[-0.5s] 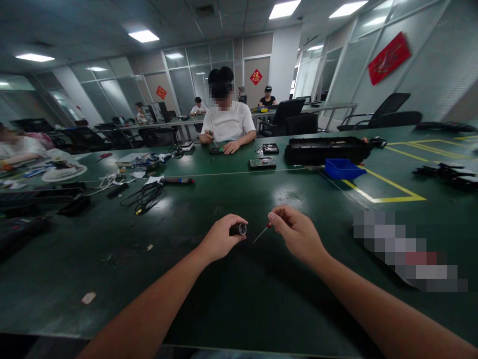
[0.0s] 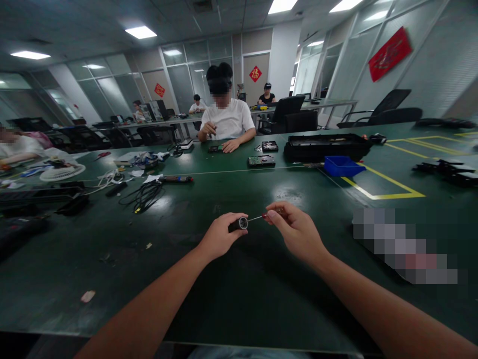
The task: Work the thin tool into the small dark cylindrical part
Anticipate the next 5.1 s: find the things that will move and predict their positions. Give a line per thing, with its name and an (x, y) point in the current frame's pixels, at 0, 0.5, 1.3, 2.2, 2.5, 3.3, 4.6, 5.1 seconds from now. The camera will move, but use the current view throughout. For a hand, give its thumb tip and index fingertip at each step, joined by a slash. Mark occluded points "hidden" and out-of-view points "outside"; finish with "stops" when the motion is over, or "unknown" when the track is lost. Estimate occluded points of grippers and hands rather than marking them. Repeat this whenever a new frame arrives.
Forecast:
right hand: (269, 211)/(266, 210) (268, 212)/(268, 215) (272, 211)/(267, 208) (276, 203)/(272, 206) (268, 211)/(275, 219) (272, 211)/(263, 212) (276, 204)/(271, 210) (273, 210)/(269, 214)

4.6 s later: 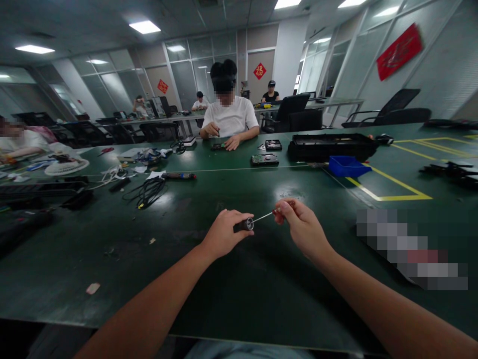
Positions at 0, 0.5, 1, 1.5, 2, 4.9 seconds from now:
dark cylindrical connector with metal rim: (244, 225) (244, 228) (244, 228) (244, 229) (238, 217) hidden
left hand: (252, 233)/(254, 216) (253, 236)/(256, 220) (252, 237)/(254, 220) (251, 237)/(253, 223) (243, 220)/(243, 209) unknown
right hand: (280, 202)/(275, 209) (277, 208)/(272, 213) (275, 209)/(272, 214) (274, 209)/(271, 214) (275, 208)/(272, 212) (270, 210)/(268, 217)

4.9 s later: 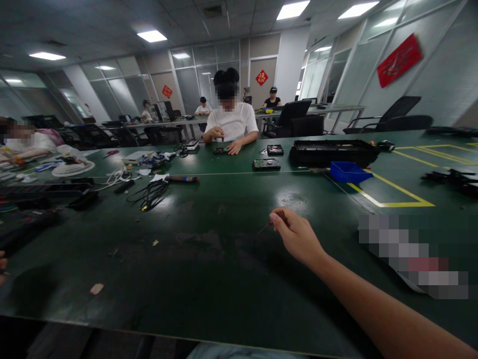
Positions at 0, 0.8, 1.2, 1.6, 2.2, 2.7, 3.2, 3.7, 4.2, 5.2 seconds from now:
small red-handled screwdriver: (270, 223) (270, 223) (271, 223) (271, 221) (270, 222) (269, 226) (267, 220) (268, 219) (268, 221) (276, 215)
dark cylindrical connector with metal rim: hidden hidden hidden (152, 207) (245, 226) (237, 223) (239, 222) (242, 226) stops
right hand: (272, 214)/(270, 221) (272, 214)/(270, 220) (272, 215)/(270, 220) (274, 214)/(270, 218) (270, 218)/(269, 222) (270, 219)/(269, 223) (273, 218)/(268, 213) (273, 217)/(269, 215) (271, 220)/(268, 218) (283, 203)/(278, 211)

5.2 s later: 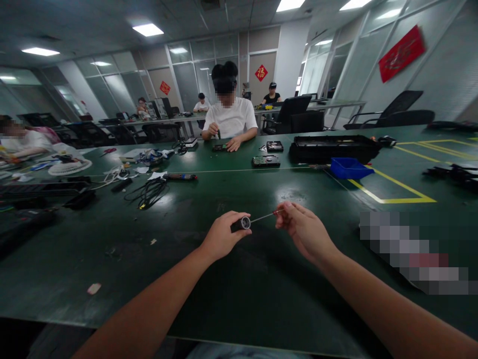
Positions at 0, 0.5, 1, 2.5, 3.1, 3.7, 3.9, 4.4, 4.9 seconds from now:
dark cylindrical connector with metal rim: (241, 224) (242, 226) (242, 226) (242, 227) (241, 225) (243, 229) (243, 229) (232, 213) (244, 220)
left hand: (249, 232)/(251, 216) (251, 234)/(252, 219) (251, 235)/(252, 219) (250, 235)/(252, 220) (249, 233)/(252, 217) (250, 236)/(252, 219) (250, 236)/(252, 220) (241, 215)/(239, 205) (252, 225)/(253, 225)
right hand: (282, 200)/(277, 208) (278, 206)/(273, 213) (274, 215)/(271, 216) (274, 212)/(269, 211) (280, 201)/(277, 209) (276, 211)/(272, 213) (274, 212)/(271, 214) (277, 209)/(274, 212) (282, 205)/(278, 207)

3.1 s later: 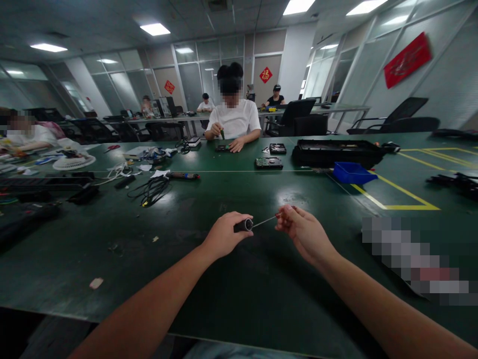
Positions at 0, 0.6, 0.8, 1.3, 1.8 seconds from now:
dark cylindrical connector with metal rim: (243, 225) (245, 229) (245, 230) (235, 213) (246, 221)
left hand: (252, 234)/(254, 218) (252, 237)/(255, 219) (252, 237)/(255, 221) (244, 215)/(242, 206) (255, 226)/(255, 225)
right hand: (284, 203)/(281, 211) (279, 212)/(276, 214) (278, 214)/(274, 215) (281, 211)/(277, 214) (286, 207)/(282, 209)

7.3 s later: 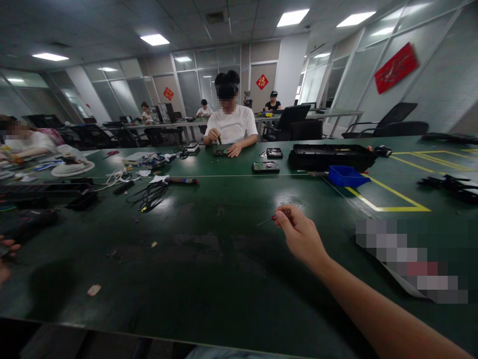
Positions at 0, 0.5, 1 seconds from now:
dark cylindrical connector with metal rim: hidden (135, 203) (247, 235)

